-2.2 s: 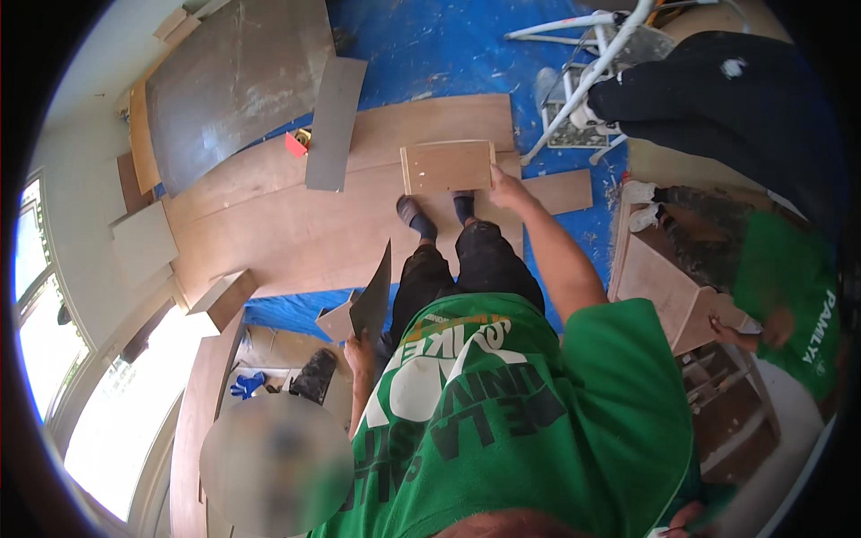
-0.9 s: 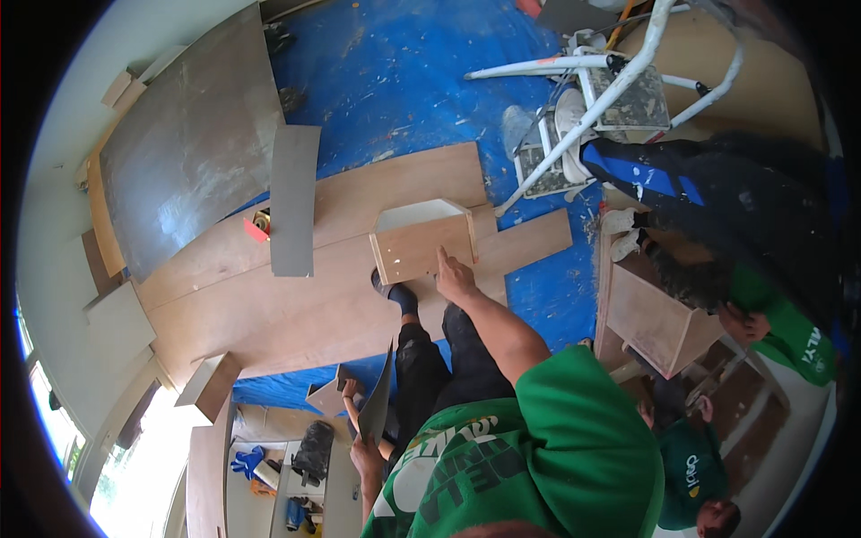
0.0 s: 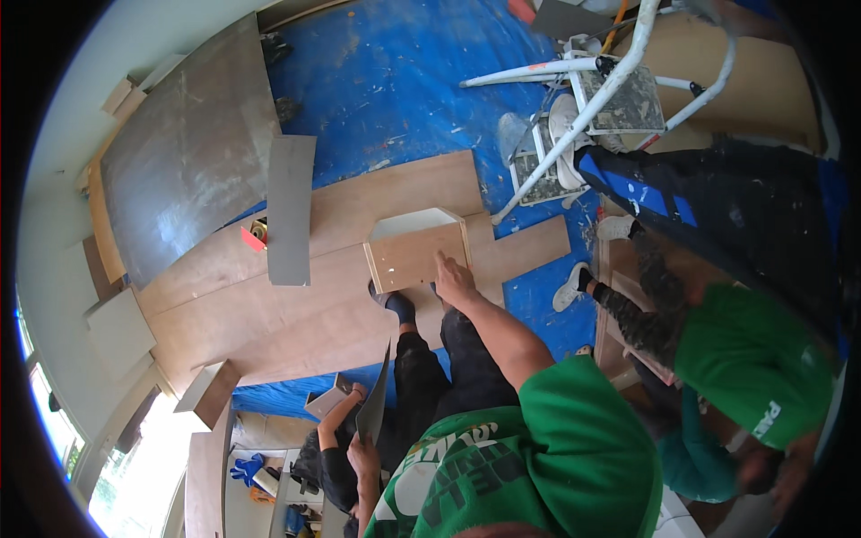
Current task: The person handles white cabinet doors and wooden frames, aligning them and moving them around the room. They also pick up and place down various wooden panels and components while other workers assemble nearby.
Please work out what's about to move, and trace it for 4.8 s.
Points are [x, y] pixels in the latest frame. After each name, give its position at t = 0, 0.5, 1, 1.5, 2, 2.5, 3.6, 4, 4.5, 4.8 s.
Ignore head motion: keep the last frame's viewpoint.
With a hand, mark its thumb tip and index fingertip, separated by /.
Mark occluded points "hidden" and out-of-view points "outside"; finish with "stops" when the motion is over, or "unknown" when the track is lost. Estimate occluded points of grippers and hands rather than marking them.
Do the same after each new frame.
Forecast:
gray laminate sheet: [373, 401] [371, 398] [362, 391] [353, 374] [352, 371] [349, 371] [347, 357] stops
left hand: [368, 433]/[367, 429] [366, 432]/[365, 427] [355, 415]/[353, 410] [349, 397]/[343, 398] [349, 394]/[342, 396] [344, 394]/[340, 390] [343, 380]/[336, 379] [340, 378]/[328, 371] [345, 383]/[336, 381] [346, 380]/[339, 381]
right hand: [443, 274]/[441, 251] [444, 280]/[442, 258] [488, 298]/[490, 281] [499, 322]/[501, 307] [498, 321]/[501, 315] [493, 323]/[495, 318] [483, 319]/[485, 313] [477, 320]/[482, 316] [476, 318]/[482, 311] [475, 317]/[479, 306]

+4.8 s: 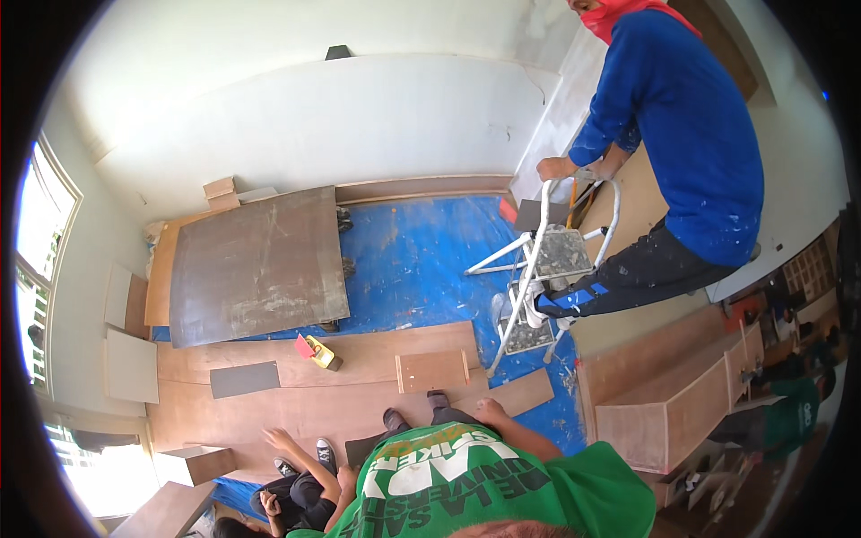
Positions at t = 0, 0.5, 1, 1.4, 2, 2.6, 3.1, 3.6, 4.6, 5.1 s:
wooden drawer box with white interior: [432, 370] [432, 370] [432, 370] [433, 376] [429, 291] [410, 223] [410, 201] [405, 188] hidden hidden
gray laminate sheet: [365, 448] [370, 456] [400, 469] [404, 480] hidden hidden [386, 183] [410, 136] [408, 175] [407, 194]
left hand: [360, 465]/[352, 467] [364, 481]/[360, 482] [398, 503]/[396, 505] [406, 512]/[403, 513] unknown
right hand: [474, 412]/[477, 407] [477, 401]/[478, 393] [440, 374]/[435, 353] [438, 381]/[439, 373] [431, 289]/[440, 283] [408, 214]/[418, 218] [406, 193]/[415, 198] [410, 186]/[412, 182] [427, 271]/[426, 277] [425, 254]/[426, 261]

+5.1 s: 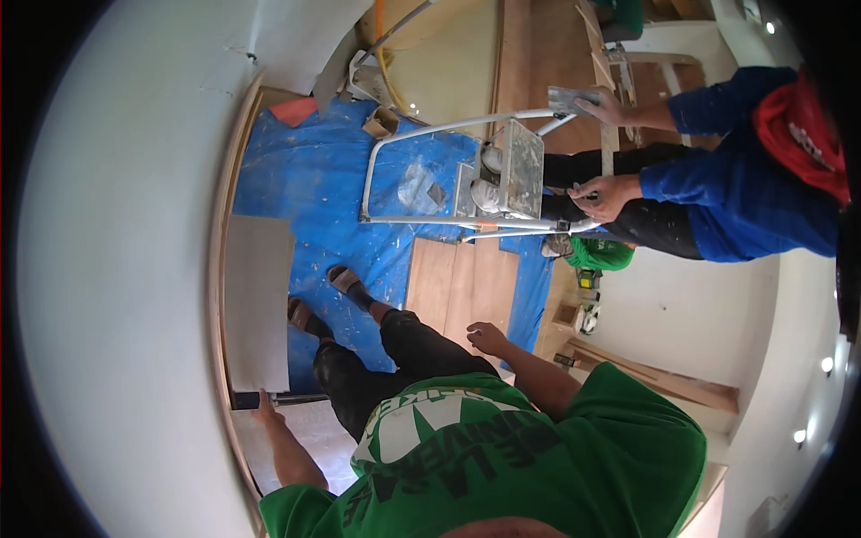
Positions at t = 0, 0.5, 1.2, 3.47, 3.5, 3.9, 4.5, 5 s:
left hand: [259, 389]/[257, 401] [293, 375]/[294, 378] [380, 323]/[372, 318] [549, 241]/[543, 237] [554, 237]/[547, 232] [552, 261]/[544, 261] [554, 273]/[548, 274] [553, 211]/[542, 210]
right hand: [468, 337]/[467, 334] [444, 339]/[441, 332] [463, 367]/[461, 367] [571, 319]/[564, 320] [574, 315]/[567, 316] [571, 293]/[567, 293] [585, 248]/[582, 245] [590, 201]/[587, 194]

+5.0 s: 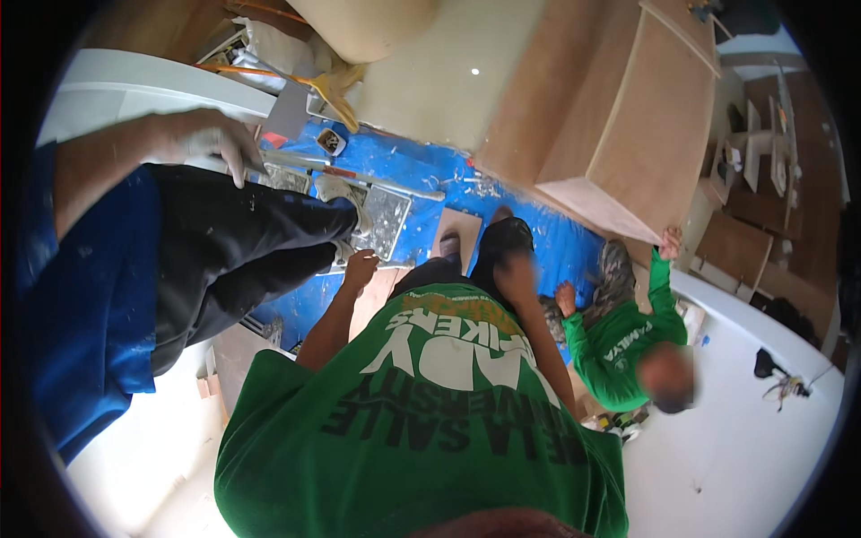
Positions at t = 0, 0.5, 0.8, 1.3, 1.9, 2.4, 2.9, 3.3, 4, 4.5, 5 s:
left hand: [379, 259]/[376, 252] [423, 205]/[416, 202] [427, 131]/[419, 130] [425, 114]/[420, 117] [367, 65]/[364, 67] [395, 42]/[387, 46] [399, 38]/[394, 40] [396, 31]/[390, 38] [367, 96]/[364, 105] [402, 95]/[405, 104] [373, 68]/[374, 79]
right hand: [499, 269]/[510, 255] [526, 157]/[531, 147] [566, 124]/[567, 118] [553, 85]/[557, 85] [493, 9]/[496, 12] outside outside outside [400, 1]/[406, 1] [320, 30]/[322, 32] [245, 34]/[249, 31]

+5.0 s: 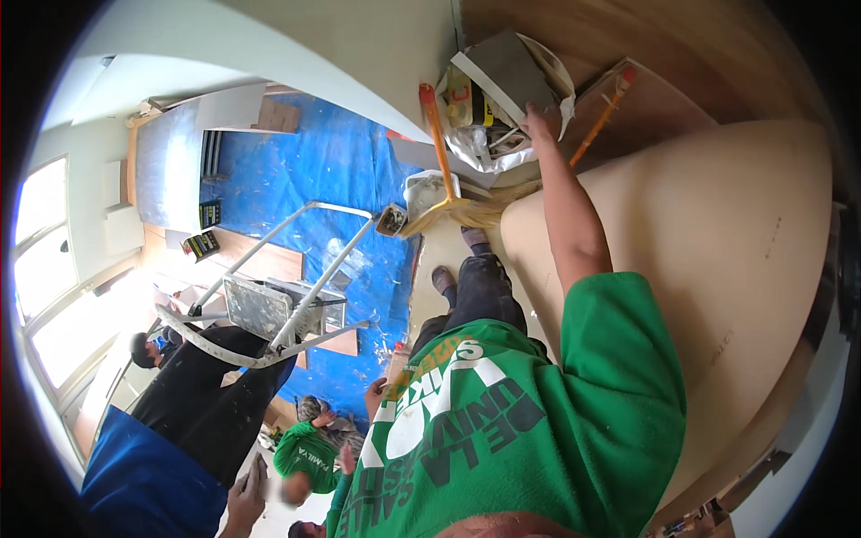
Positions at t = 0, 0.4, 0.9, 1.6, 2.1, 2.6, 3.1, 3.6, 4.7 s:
small off-white scrap panel: [491, 87] [495, 92] [520, 97] [498, 113] [505, 101] [525, 87] [525, 87] [525, 87] hidden
left hand: [388, 384]/[384, 376] [383, 379]/[378, 373] [389, 359]/[383, 353] [396, 361]/[389, 355] [392, 355]/[387, 349] [407, 360]/[403, 353] [433, 387]/[428, 381] [454, 399]/[450, 395] [471, 381]/[474, 377]
right hand: [528, 103]/[540, 101] [543, 105]/[550, 105] [548, 134]/[549, 125] [509, 162]/[510, 152] [553, 126]/[555, 125] [535, 151]/[540, 143] [490, 243]/[492, 241] [420, 308]/[419, 300] [415, 315]/[411, 307]

